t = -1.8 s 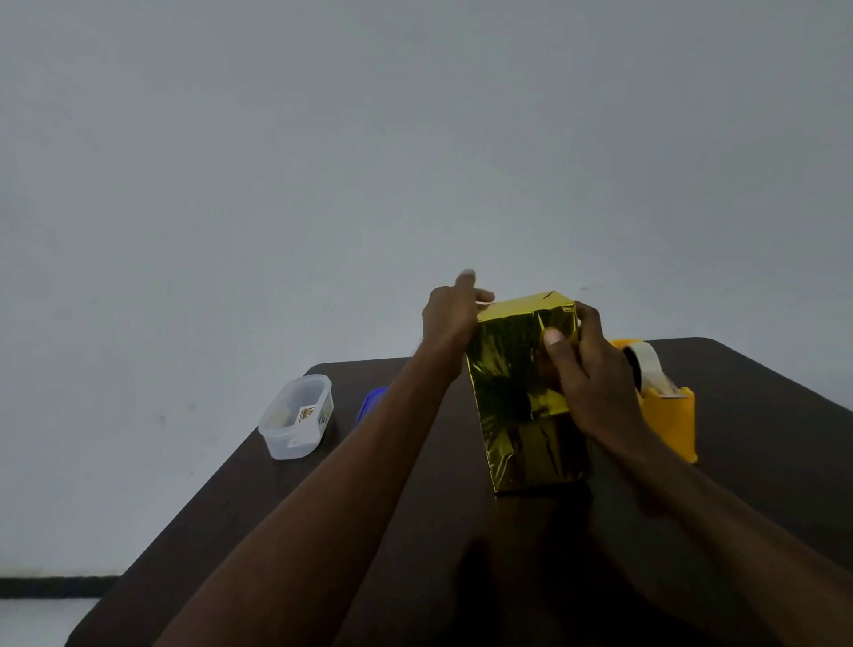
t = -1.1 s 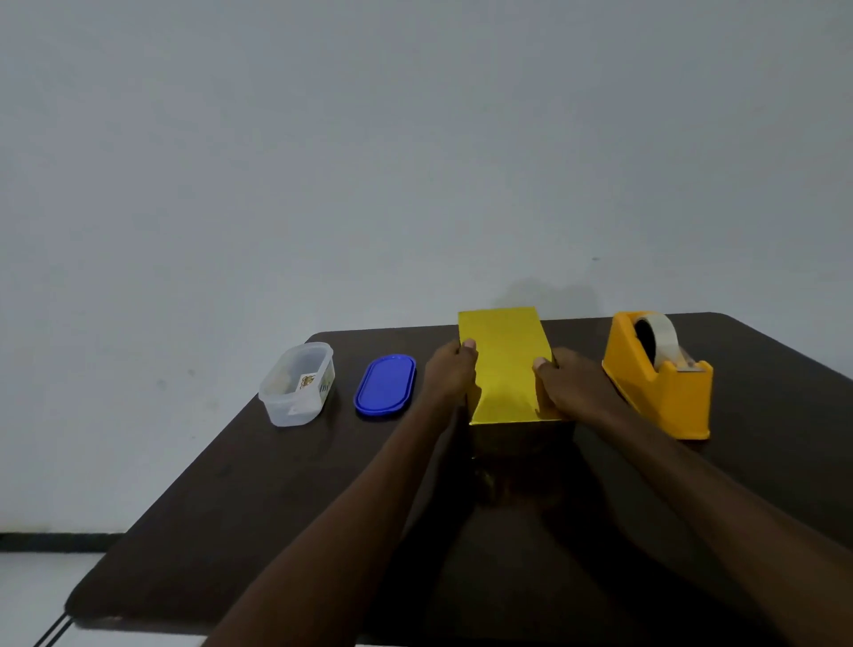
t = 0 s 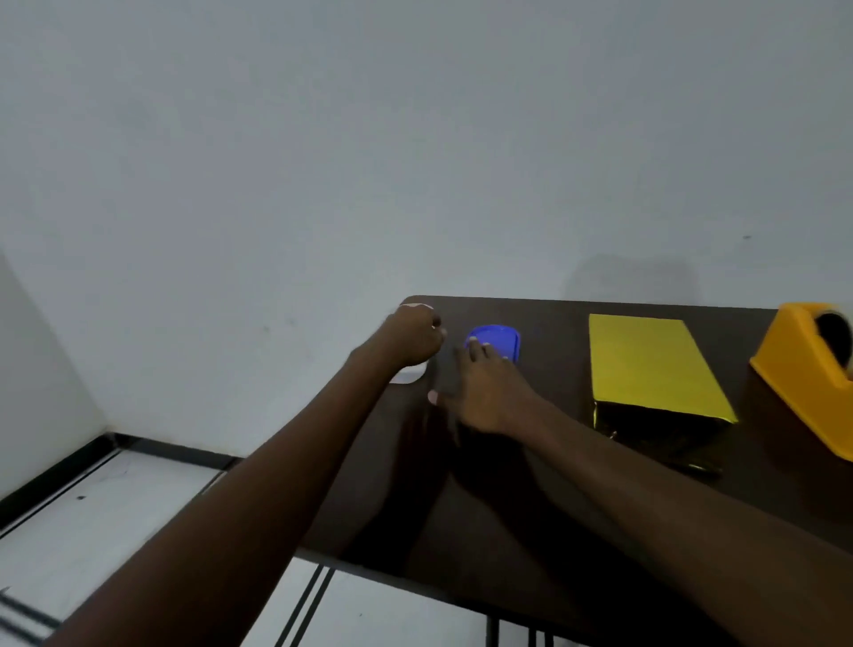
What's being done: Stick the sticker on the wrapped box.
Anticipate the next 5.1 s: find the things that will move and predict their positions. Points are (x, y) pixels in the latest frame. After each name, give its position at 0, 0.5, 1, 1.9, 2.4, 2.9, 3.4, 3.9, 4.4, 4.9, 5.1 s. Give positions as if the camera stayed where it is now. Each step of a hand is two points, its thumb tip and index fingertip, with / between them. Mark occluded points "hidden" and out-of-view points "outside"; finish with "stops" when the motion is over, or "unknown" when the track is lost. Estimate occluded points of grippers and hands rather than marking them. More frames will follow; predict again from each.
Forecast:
decorated gift label sticker: hidden (405, 350) (402, 348) (397, 343) (415, 297) (518, 291) (573, 281) (591, 282) (604, 282) (621, 273) (624, 274)
left hand: (438, 323)/(433, 329) (397, 335)/(407, 331) (408, 335)/(415, 337) (404, 326)/(397, 316) (401, 284)/(398, 287) (503, 254)/(499, 251) (581, 255)/(583, 254) (593, 255)/(594, 255) (600, 260)/(602, 255) (620, 262)/(621, 256) (621, 260)/(626, 254)
right hand: (432, 392)/(458, 342) (410, 396)/(439, 359) (411, 396)/(440, 360) (410, 397)/(442, 356) (450, 324)/(452, 346) (544, 276)/(545, 281) (601, 250)/(599, 266) (615, 257)/(609, 261) (627, 253)/(623, 256) (636, 254)/(635, 255) (639, 252)/(638, 252)

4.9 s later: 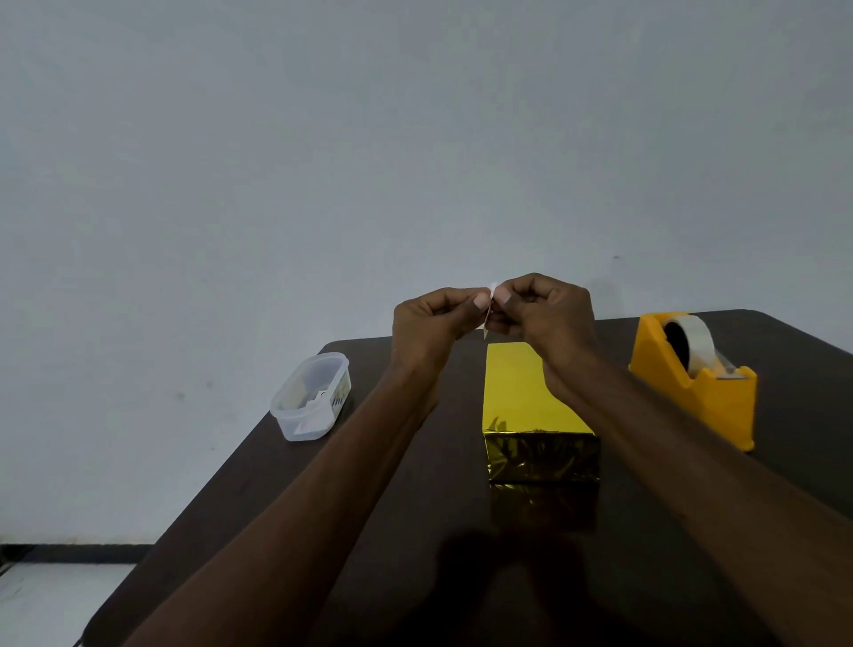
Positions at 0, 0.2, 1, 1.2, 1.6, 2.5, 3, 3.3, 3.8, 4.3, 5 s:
decorated gift label sticker: (488, 311) (491, 312) (512, 308) (514, 305) (520, 298) (522, 293) (521, 291) (525, 294) (523, 293) (526, 284) (531, 281)
left hand: (484, 302)/(486, 296) (484, 301)/(490, 294) (502, 282)/(510, 290) (504, 283)/(511, 292) (509, 282)/(516, 286) (513, 280)/(519, 275) (510, 279)/(514, 273) (515, 280)/(518, 274) (514, 281)/(516, 277) (523, 277)/(520, 272) (517, 274)/(524, 277)
right hand: (499, 293)/(497, 294) (501, 290)/(499, 291) (523, 288)/(521, 286) (525, 287)/(524, 286) (531, 284)/(531, 281) (534, 265)/(536, 274) (536, 268)/(534, 273) (540, 272)/(536, 276) (540, 274)/(536, 278) (539, 266)/(536, 264) (541, 274)/(540, 263)

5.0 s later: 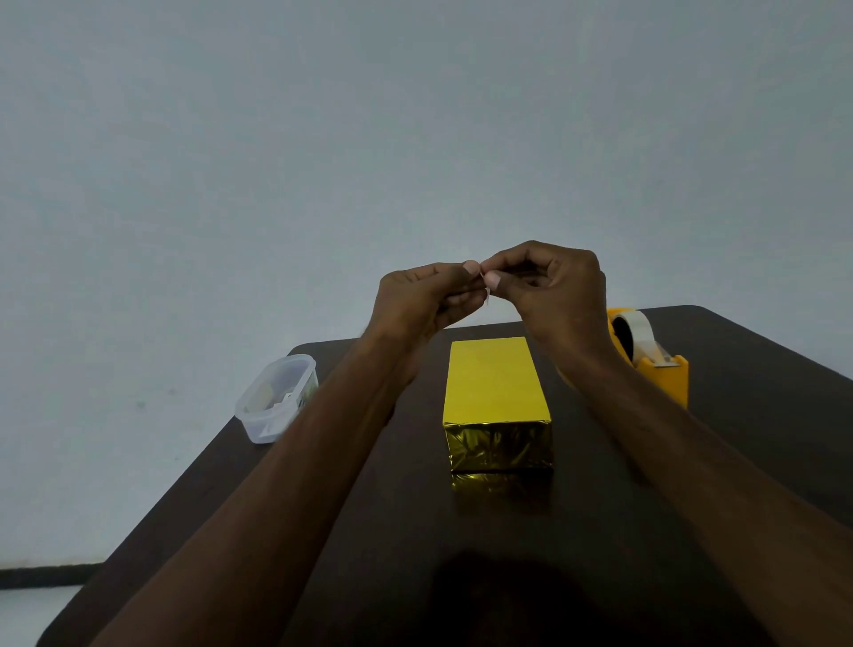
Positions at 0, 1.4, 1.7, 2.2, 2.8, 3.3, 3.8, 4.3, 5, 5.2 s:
decorated gift label sticker: (482, 280) (467, 265) (470, 267) (474, 276) (480, 281) (494, 297) (493, 323) (476, 337) (479, 338) (488, 320)
white sticker backing paper: hidden hidden hidden hidden hidden (453, 299) (405, 361) (421, 438) stops
left hand: (469, 273)/(477, 276) (469, 275)/(476, 279) (471, 275)/(478, 278) (475, 272)/(476, 278) (479, 277)/(483, 281) (421, 301)/(430, 291) (366, 356)/(376, 353) (396, 390)/(397, 399) (448, 318)/(448, 307) (451, 319)/(448, 304)
right hand: (491, 273)/(490, 263) (495, 278)/(492, 268) (497, 279)/(496, 268) (498, 278)/(495, 279) (501, 279)/(494, 279) (525, 285)/(521, 280) (531, 306)/(519, 305) (502, 313)/(503, 314) (509, 309)/(518, 322) (512, 327)/(518, 340)

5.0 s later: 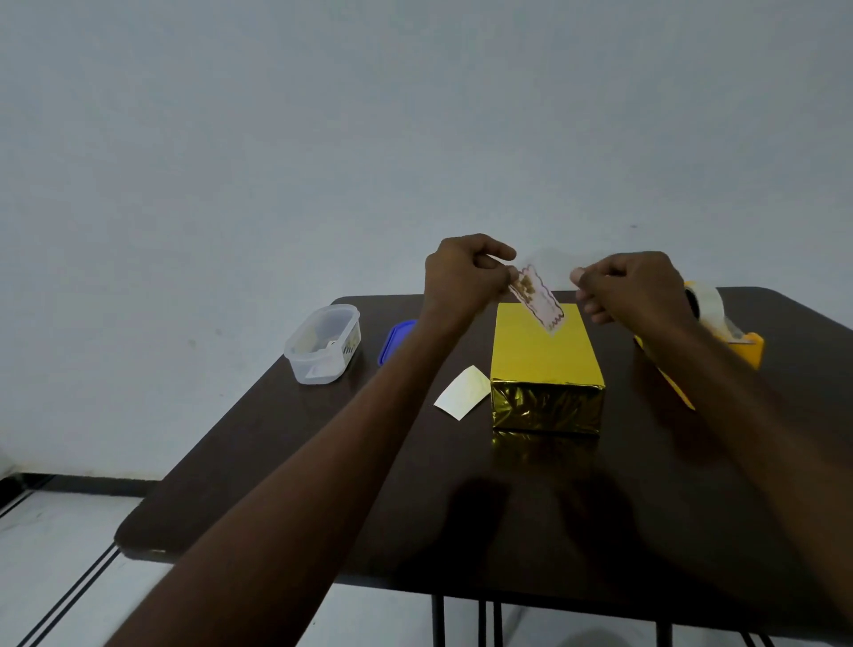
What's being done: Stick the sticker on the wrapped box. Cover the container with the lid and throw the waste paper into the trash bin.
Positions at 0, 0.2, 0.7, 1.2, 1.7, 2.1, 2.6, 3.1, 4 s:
decorated gift label sticker: (537, 296) (546, 280) (539, 291) (538, 312) stops
blue oval lid: (396, 341) (396, 341) (396, 341) (396, 341) (396, 341) (396, 341) (396, 341) (396, 341) (370, 324)
left hand: (506, 274)/(507, 262) (508, 275)/(506, 260) (511, 282)/(502, 288) (513, 309)/(496, 310) (515, 311)/(503, 312) (511, 306)/(506, 309) (504, 298)/(506, 303) (522, 322)/(508, 304) (427, 367)/(402, 357)
right hand: (571, 269)/(578, 284) (571, 289)/(575, 303) (566, 290)/(575, 295) (566, 308)/(574, 315) (568, 313)/(575, 322) (567, 313)/(575, 322) (576, 301)/(581, 304) (560, 324)/(566, 306) (446, 273)/(448, 298)

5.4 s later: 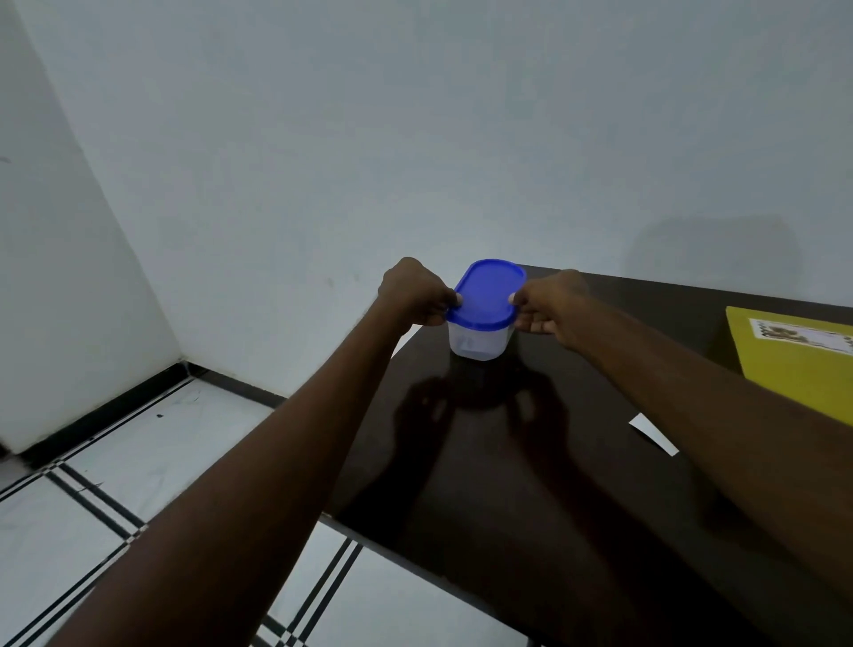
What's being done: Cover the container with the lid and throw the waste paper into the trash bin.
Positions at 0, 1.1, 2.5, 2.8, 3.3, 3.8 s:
clear plastic container: (481, 334) (475, 330) (485, 311) stops
left hand: (464, 303)/(445, 303) (460, 300)/(450, 304) outside outside outside outside
right hand: (509, 304)/(517, 302) (498, 302)/(505, 305) outside outside outside outside

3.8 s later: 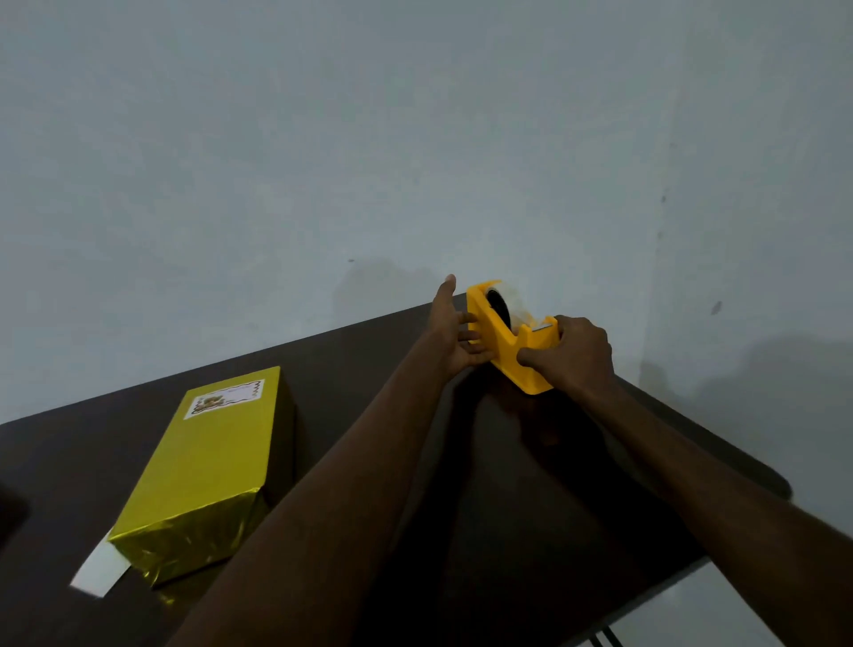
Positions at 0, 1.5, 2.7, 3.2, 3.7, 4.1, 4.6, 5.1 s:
gold foil wrapped box: (207, 470) (228, 456) (239, 359) stops
white sticker backing paper: (100, 567) (100, 567) (100, 567) (131, 514) (56, 285) (72, 88) outside outside
left hand: (460, 277)/(482, 320) (212, 410)/(206, 400) (144, 448)/(153, 435) (135, 498)/(142, 496) (45, 302)/(70, 301) (71, 117)/(96, 129) outside outside
right hand: (510, 355)/(539, 350) (230, 407)/(248, 376) (157, 361)/(158, 361) (149, 491)/(141, 490) (59, 301)/(62, 296) (67, 109)/(106, 108) outside outside

